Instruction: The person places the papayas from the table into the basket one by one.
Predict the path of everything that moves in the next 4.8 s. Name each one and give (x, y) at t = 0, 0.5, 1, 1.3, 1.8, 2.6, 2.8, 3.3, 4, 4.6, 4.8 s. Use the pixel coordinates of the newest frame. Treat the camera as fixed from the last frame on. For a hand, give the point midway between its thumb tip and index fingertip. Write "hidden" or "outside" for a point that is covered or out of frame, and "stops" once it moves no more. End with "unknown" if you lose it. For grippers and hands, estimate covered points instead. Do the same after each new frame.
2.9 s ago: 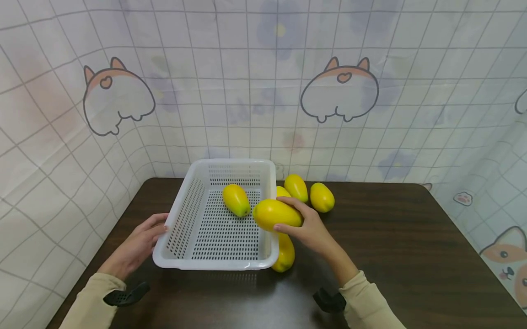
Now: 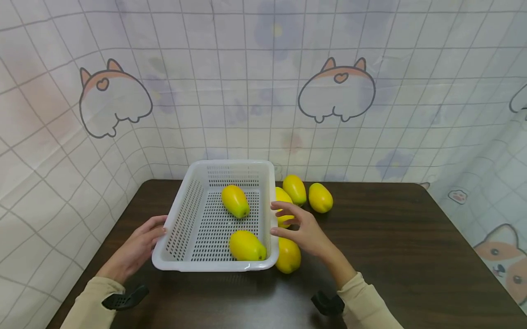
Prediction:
right hand: (271, 214) (278, 216) (282, 218) (285, 220) (289, 223) (289, 228) (288, 229) (286, 233) (283, 237) stops

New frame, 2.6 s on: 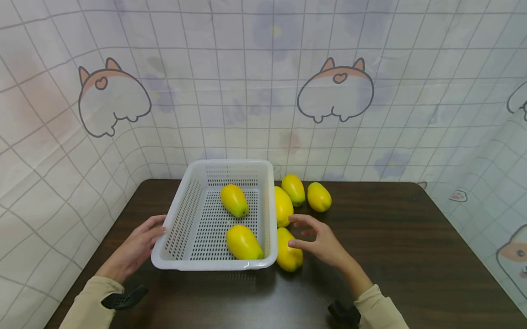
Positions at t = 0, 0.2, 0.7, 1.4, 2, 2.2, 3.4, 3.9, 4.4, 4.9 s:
yellow papaya: (288, 250) (288, 250) (288, 250) (288, 250) (287, 248) (287, 248) (291, 243) (293, 241) (293, 239) (294, 237)
right hand: (288, 227) (287, 228) (285, 233) (282, 236) (283, 239) (285, 239) (291, 235) (293, 234) (294, 232) (295, 230)

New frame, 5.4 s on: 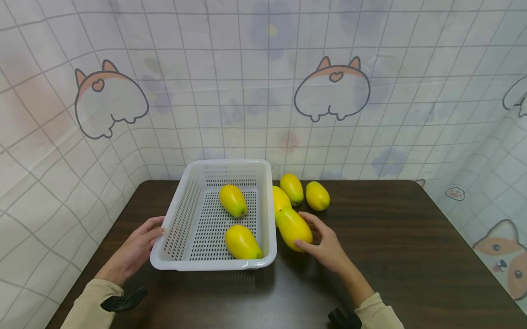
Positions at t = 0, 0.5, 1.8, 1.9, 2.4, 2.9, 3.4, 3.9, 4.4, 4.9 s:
yellow papaya: (293, 229) (293, 227) (292, 221) (292, 221) (291, 220) (289, 217) (285, 216) (282, 213) (280, 212) (277, 212)
right hand: (295, 224) (295, 221) (295, 217) (295, 216) (295, 215) (292, 214) (289, 212) (285, 209) (282, 208) (280, 208)

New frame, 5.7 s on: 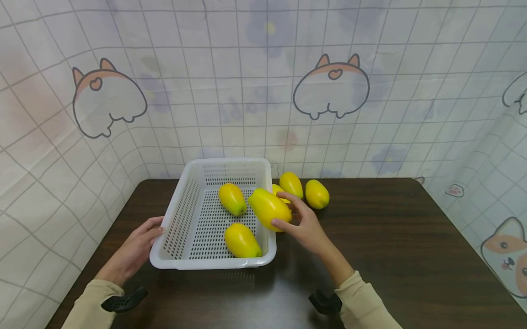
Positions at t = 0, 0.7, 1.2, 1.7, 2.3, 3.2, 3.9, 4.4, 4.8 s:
yellow papaya: (270, 209) (266, 211) (257, 215) (242, 219) stops
right hand: (274, 205) (272, 205) (270, 207) (275, 206) (285, 203) (295, 201) (299, 197) (302, 195) unknown

